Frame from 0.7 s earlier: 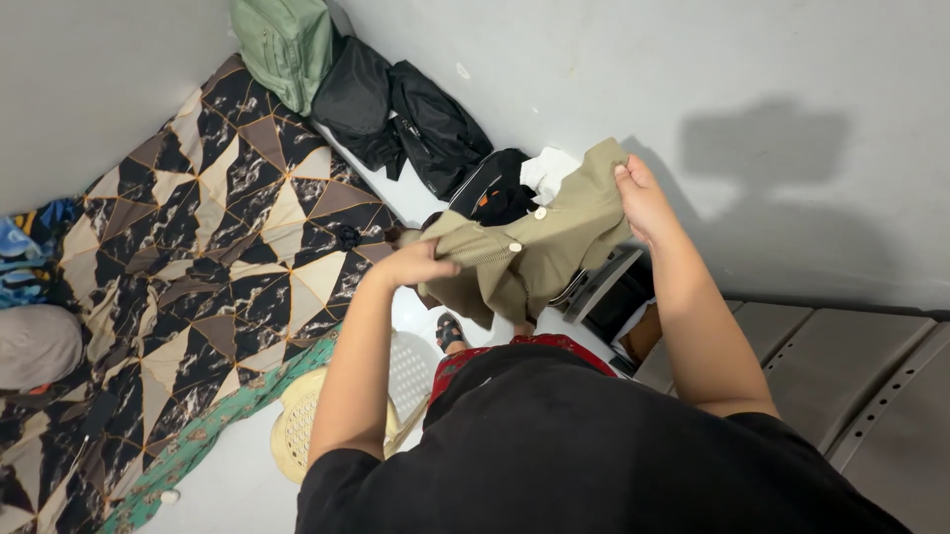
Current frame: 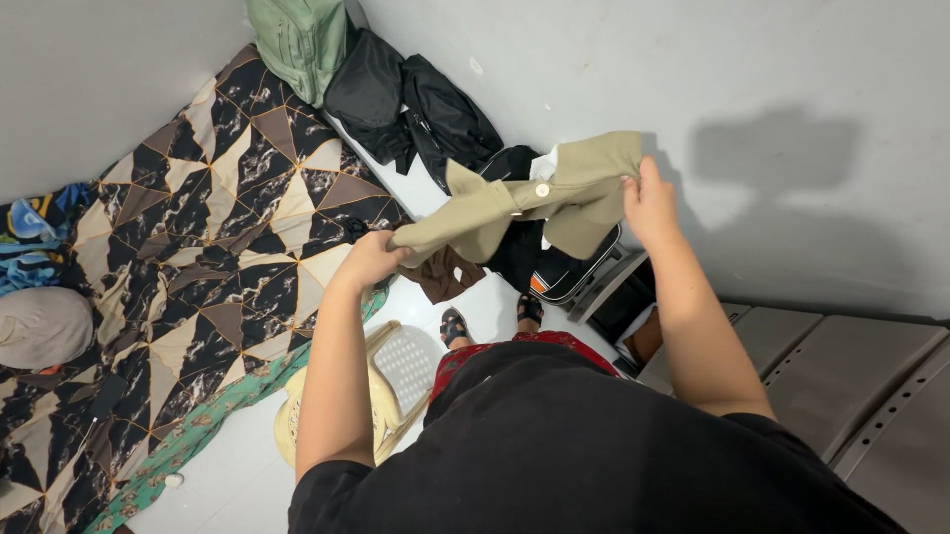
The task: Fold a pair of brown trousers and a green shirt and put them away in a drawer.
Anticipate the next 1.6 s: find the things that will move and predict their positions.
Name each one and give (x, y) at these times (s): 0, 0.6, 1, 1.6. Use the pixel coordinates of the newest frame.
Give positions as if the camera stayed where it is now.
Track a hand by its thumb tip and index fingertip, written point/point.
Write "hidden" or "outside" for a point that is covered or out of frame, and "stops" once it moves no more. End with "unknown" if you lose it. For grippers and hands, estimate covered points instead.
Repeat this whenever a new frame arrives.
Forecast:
olive green button-up shirt: (527, 205) (528, 236) (544, 233) (514, 234)
left hand: (407, 253)/(404, 243) (468, 223)/(487, 240) (464, 267)/(490, 248) (437, 241)/(440, 225)
right hand: (622, 177)/(631, 169) (610, 176)/(575, 166) (629, 147)/(605, 145) (593, 199)/(575, 193)

